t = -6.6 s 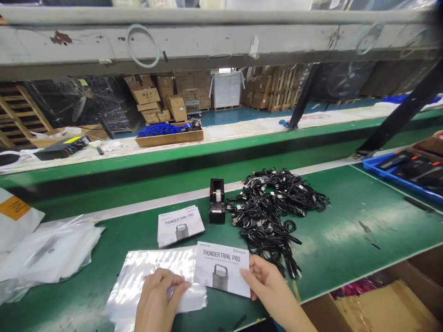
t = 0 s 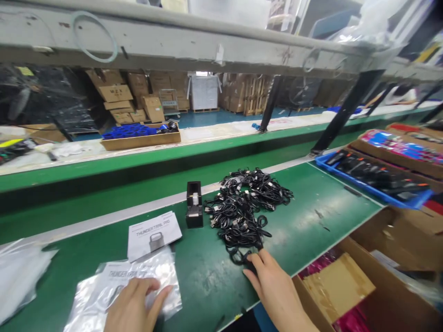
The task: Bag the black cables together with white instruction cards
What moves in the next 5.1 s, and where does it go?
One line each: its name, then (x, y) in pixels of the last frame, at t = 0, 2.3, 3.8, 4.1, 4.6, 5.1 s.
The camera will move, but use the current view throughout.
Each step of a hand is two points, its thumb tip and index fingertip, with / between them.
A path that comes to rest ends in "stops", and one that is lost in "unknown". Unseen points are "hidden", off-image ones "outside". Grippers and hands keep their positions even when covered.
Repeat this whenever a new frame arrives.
white instruction card: (129, 278) (102, 300) outside (136, 305) (154, 303) (162, 303)
clear plastic bag: (126, 293) (106, 314) outside (136, 305) (152, 300) (161, 297)
coiled black cable: (244, 259) (116, 312) outside (137, 320) (159, 307) (165, 307)
left hand: (168, 288)/(159, 290) (113, 305)/(108, 288) (110, 302)/(124, 307) (116, 287)/(128, 287) (144, 274)/(145, 275) (144, 270)/(150, 262)
right hand: (247, 266)/(248, 263) (151, 300)/(133, 310) outside/(162, 326) (160, 312)/(157, 252) (169, 266)/(163, 258) (188, 259)/(168, 270)

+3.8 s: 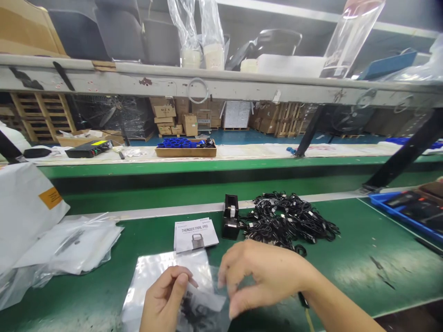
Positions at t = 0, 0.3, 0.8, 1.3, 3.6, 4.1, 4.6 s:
white instruction card: (197, 309) (198, 282) (207, 288) (211, 291) (201, 289) hidden hidden
clear plastic bag: (197, 306) (198, 282) (205, 285) (210, 286) (201, 289) hidden hidden
coiled black cable: (196, 316) (200, 294) (211, 293) (214, 296) (205, 295) hidden hidden
left hand: (187, 269)/(190, 280) (184, 262)/(186, 267) (199, 261)/(195, 263) (198, 257)/(197, 254) unknown
right hand: (227, 302)/(230, 300) (221, 292)/(213, 244) (219, 260)/(213, 253) (232, 261)/(217, 264) (209, 288)/(222, 278) (208, 270)/(202, 267) (210, 242)/(201, 241)

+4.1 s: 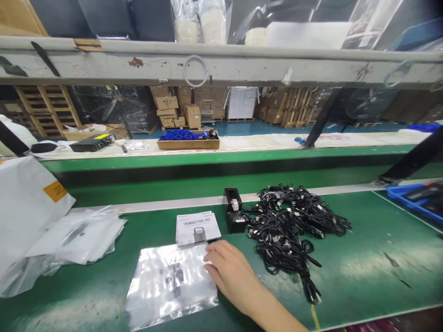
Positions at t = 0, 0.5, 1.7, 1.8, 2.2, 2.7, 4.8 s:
white instruction card: (197, 228) (196, 229) (231, 249) (214, 273) (232, 264) (247, 265) (197, 271)
right hand: (209, 265)/(203, 262) (212, 236)/(203, 235) (258, 267)/(247, 256) (241, 280)/(233, 271) (247, 264)/(241, 262) (261, 264)/(255, 264) (211, 288)/(219, 288)

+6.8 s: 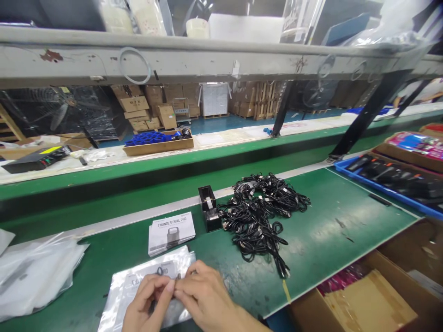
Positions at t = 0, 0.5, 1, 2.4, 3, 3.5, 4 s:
white instruction card: (154, 285) (158, 297) (149, 307) (181, 286) (178, 283) (182, 285) (178, 288)
clear plastic bag: (149, 293) (157, 291) (149, 305) (181, 284) (180, 283) (183, 284) (179, 287)
coiled black cable: (168, 279) (153, 300) (146, 309) (182, 298) (179, 294) stops
right hand: (178, 293)/(174, 302) (130, 294)/(142, 279) (171, 276)/(175, 273) (199, 249)/(184, 249) (211, 209)/(214, 216) (210, 228)/(210, 237) (205, 251)/(208, 262)

